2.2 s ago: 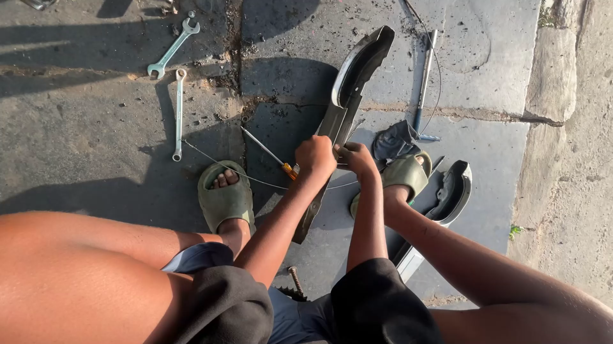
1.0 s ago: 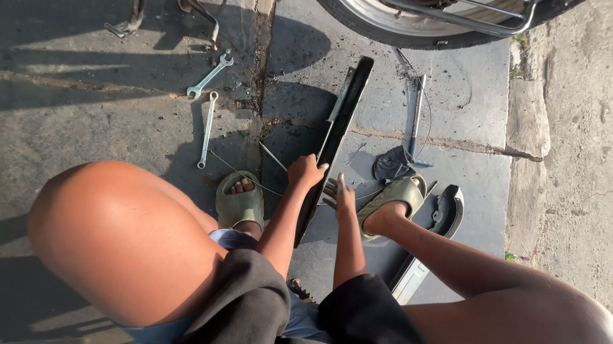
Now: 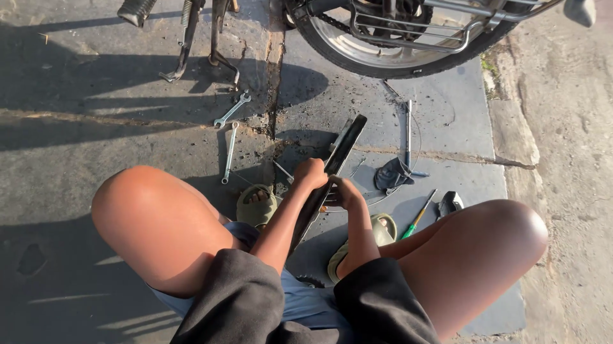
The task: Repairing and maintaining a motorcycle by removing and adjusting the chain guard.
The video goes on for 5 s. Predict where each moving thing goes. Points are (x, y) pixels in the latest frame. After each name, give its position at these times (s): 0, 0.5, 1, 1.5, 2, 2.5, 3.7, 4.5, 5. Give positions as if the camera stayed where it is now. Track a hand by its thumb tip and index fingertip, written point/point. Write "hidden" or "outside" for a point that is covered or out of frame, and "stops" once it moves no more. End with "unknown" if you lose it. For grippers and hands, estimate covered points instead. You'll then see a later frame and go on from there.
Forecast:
long metal chain guard: (331, 168) (315, 152) (310, 93) (306, 69) (299, 88) (290, 72) (322, 92) (325, 74) (325, 86)
dark blue-grey rag: (393, 175) (393, 175) (393, 175) (363, 187) (349, 95) (291, 64) (316, 88) (325, 82) (330, 86)
left hand: (324, 176)/(318, 173) (301, 142)/(292, 124) (301, 26)/(280, 42) outside/(291, 32) (285, 6)/(291, 39) (277, 4)/(277, 44) (307, 30)/(310, 30) (321, 36)/(323, 39) (328, 30)/(326, 39)
right hand: (327, 177)/(322, 185) (337, 154)/(320, 149) (358, 153)/(352, 168) (356, 184)/(362, 185) (376, 91)/(373, 81) (283, 98)/(294, 70) (341, 113)/(340, 111) (312, 93)/(311, 82) (354, 81)/(357, 71)

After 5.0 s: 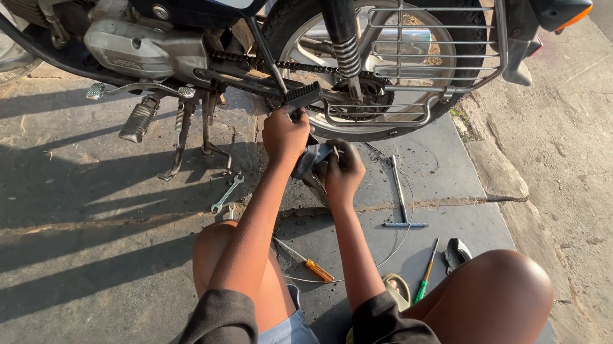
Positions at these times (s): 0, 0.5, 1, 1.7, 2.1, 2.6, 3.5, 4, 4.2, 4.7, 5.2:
long metal chain guard: (308, 158) (307, 161) (294, 157) (297, 166) (300, 164) (289, 170) (301, 181) (306, 183) (306, 183) (309, 185) (305, 182)
dark blue-grey rag: (312, 159) (317, 159) (297, 151) (297, 157) (297, 159) (282, 168) (297, 181) (310, 187) (314, 189) (308, 191) (323, 197)
orange-handled screwdriver: (306, 261) (306, 261) (306, 261) (306, 261) (306, 260) (337, 227) (304, 212) (332, 220) (340, 220) (326, 214) (359, 223)
left hand: (303, 110)/(304, 117) (294, 97)/(299, 122) (285, 116)/(287, 109) (276, 96)/(267, 118) (286, 116)/(276, 121) (264, 125)/(268, 126) (286, 140)/(287, 128) (275, 143)/(279, 136) (272, 144)/(280, 140) (277, 149)/(287, 144) (267, 152)/(278, 147)
right hand: (335, 150)/(337, 141) (320, 161)/(322, 151) (311, 174)/(297, 156) (319, 213)/(319, 208) (311, 274)/(320, 264) (344, 240)/(337, 239) (310, 229)/(306, 203) (336, 231)/(334, 212) (343, 235)/(345, 215) (329, 226)/(330, 220) (359, 230)/(361, 221)

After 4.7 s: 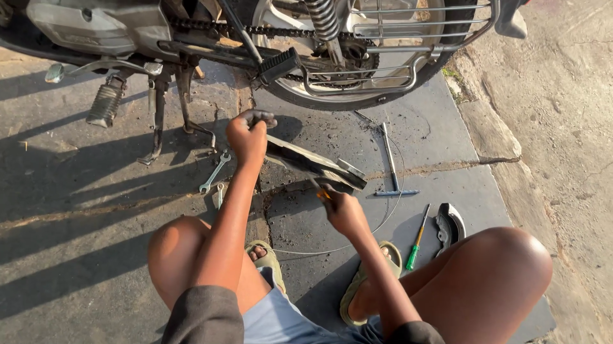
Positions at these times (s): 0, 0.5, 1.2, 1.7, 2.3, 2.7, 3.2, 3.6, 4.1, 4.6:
long metal chain guard: (300, 161) (295, 158) (297, 157) (281, 157) (289, 155) (289, 155) (302, 156) (292, 167) (291, 158) (285, 155)
dark blue-grey rag: (299, 167) (317, 173) (314, 175) (342, 182) (346, 182) hidden hidden hidden hidden hidden
orange-handled screwdriver: (320, 189) (354, 195) (342, 193) (338, 194) (362, 198) (352, 195) (333, 189) (354, 195) (330, 188) (327, 184)
left hand: (263, 125)/(273, 119) (253, 129)/(263, 123) (257, 124)/(269, 121) (237, 120)/(243, 117) (247, 115)/(254, 111) (247, 117)/(252, 113) (261, 119)/(268, 116) (240, 132)/(243, 131) (244, 120)/(253, 118) (238, 121)/(247, 117)
right hand: (323, 201)/(324, 195) (355, 203)/(356, 194) (344, 200)/(345, 204) (346, 198)/(343, 196) (364, 205)/(366, 204) (356, 200)/(355, 203) (340, 197)/(338, 190) (357, 201)/(356, 200) (335, 192)/(335, 191) (332, 190)/(335, 186)

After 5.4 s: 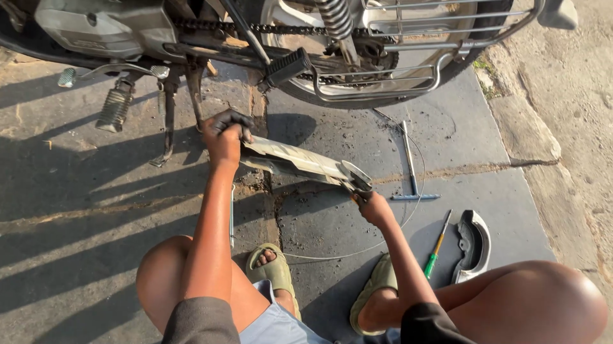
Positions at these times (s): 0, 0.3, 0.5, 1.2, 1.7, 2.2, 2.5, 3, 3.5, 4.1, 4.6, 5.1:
long metal chain guard: (294, 161) (292, 161) (291, 157) (292, 158) (290, 161) (288, 161) (289, 164) (285, 162) (283, 164) (278, 148) (283, 145) (286, 146)
dark blue-grey rag: hidden hidden hidden hidden hidden hidden hidden hidden hidden hidden (339, 164) (350, 180)
orange-handled screwdriver: (352, 193) (352, 198) (340, 202) (343, 200) (347, 200) (343, 195) (321, 198) (337, 198) (350, 195) (364, 195) (354, 183) (375, 205)
left hand: (241, 126)/(247, 124) (236, 126)/(245, 125) (233, 126)/(242, 126) (235, 119)/(240, 120) (233, 124)/(241, 123) (232, 127)/(243, 125) (231, 128)/(241, 126) (227, 128)/(235, 127) (226, 133)/(234, 131) (223, 110)/(230, 109) (252, 113)/(219, 101) (255, 116)/(227, 92)
right hand: (355, 196)/(358, 201) (358, 206)/(356, 201) (346, 211)/(347, 211) (347, 200)/(351, 212) (353, 208)/(353, 201) (349, 201)/(348, 193) (330, 200)/(327, 197) (345, 204)/(343, 195) (358, 200)/(359, 198) (369, 198)/(370, 196) (356, 188)/(362, 192) (379, 204)/(383, 214)

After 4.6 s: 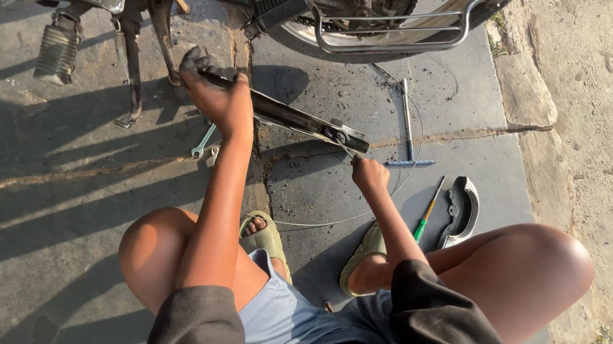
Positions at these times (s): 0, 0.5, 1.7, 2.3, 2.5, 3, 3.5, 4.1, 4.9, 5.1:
long metal chain guard: (283, 116) (287, 118) (276, 114) (297, 116) (289, 113) (284, 118) (284, 115) (296, 115) (270, 113) (256, 128)
dark blue-grey rag: (337, 136) (346, 152) hidden hidden hidden hidden hidden hidden hidden hidden
orange-handled screwdriver: (351, 157) (370, 180) (371, 172) (341, 144) (298, 141) (364, 154) (348, 155) (348, 152) (314, 147) (323, 159)
left hand: (247, 75)/(207, 56) (250, 79)/(218, 46) (234, 76)/(194, 39) (267, 78)/(238, 48) (256, 74)/(225, 44) (242, 79)/(217, 45) (241, 77)/(222, 50) (258, 77)/(259, 67) (228, 65)/(227, 56) (210, 63)/(209, 60)
right hand: (353, 162)/(358, 167) (374, 180)/(377, 190) (374, 172)/(373, 170) (347, 142)/(341, 151) (320, 143)/(312, 148) (369, 156)/(366, 152) (354, 155)/(351, 156) (350, 152)/(347, 151) (322, 148)/(318, 140) (330, 159)/(326, 152)

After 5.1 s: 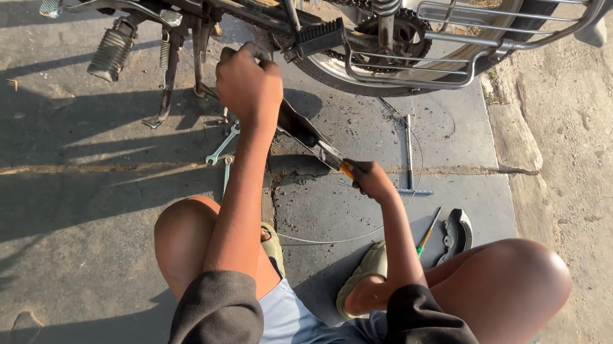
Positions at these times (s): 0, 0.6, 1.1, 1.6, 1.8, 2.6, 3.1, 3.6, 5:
long metal chain guard: (295, 124) (291, 118) (292, 115) (286, 119) (291, 113) (286, 114) (285, 117) (293, 117) (276, 107)
orange-handled screwdriver: (341, 164) (336, 165) (323, 151) (340, 168) (322, 150) (319, 145) (316, 146) hidden (337, 156)
left hand: (265, 62)/(264, 58) (256, 64)/(259, 66) (249, 64)/(254, 66) (238, 66)/(245, 68) (237, 67)/(242, 68) (244, 69)/(248, 70) (245, 67)/(251, 66) (271, 65)/(268, 63) (229, 63)/(223, 57)
right hand: (349, 164)/(344, 158) (343, 164)/(336, 166) (332, 153)/(325, 144) (346, 171)/(344, 170) (330, 155)/(326, 156) (322, 140)/(317, 149) (319, 143)/(324, 146) (314, 136)/(317, 139) (343, 163)/(345, 163)

